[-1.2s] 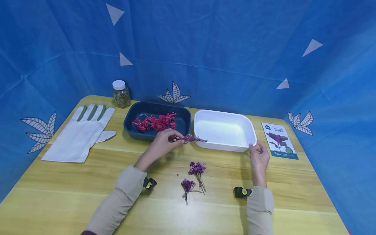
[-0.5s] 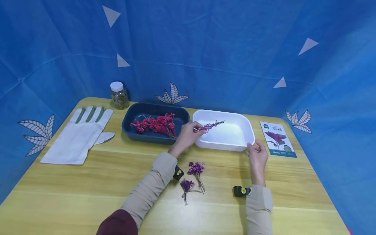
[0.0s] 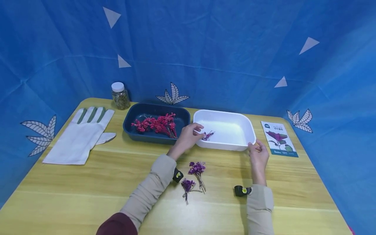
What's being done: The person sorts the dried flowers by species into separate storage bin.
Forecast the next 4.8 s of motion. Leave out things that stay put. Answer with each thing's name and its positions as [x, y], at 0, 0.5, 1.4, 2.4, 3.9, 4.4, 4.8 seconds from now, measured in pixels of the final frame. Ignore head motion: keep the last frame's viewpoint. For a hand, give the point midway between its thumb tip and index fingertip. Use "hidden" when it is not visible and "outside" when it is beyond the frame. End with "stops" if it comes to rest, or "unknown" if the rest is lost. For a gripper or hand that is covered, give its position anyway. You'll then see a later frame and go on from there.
small purple dried flower bunch: [187, 187] [187, 187] [189, 188] [194, 174] [206, 133] stops
left hand: [205, 131] [202, 141] [191, 179] [192, 173] [203, 129] [203, 136] [201, 150]

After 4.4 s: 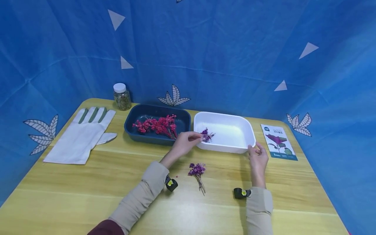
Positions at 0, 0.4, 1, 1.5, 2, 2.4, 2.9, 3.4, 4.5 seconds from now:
large purple dried flower bunch: [197, 173] [197, 173] [199, 173] [198, 174] [198, 174] [199, 174] [203, 162] [207, 134] [210, 138]
left hand: [203, 138] [202, 152] [201, 163] [198, 169] [199, 171] [198, 172] [202, 161] [206, 134] [205, 133]

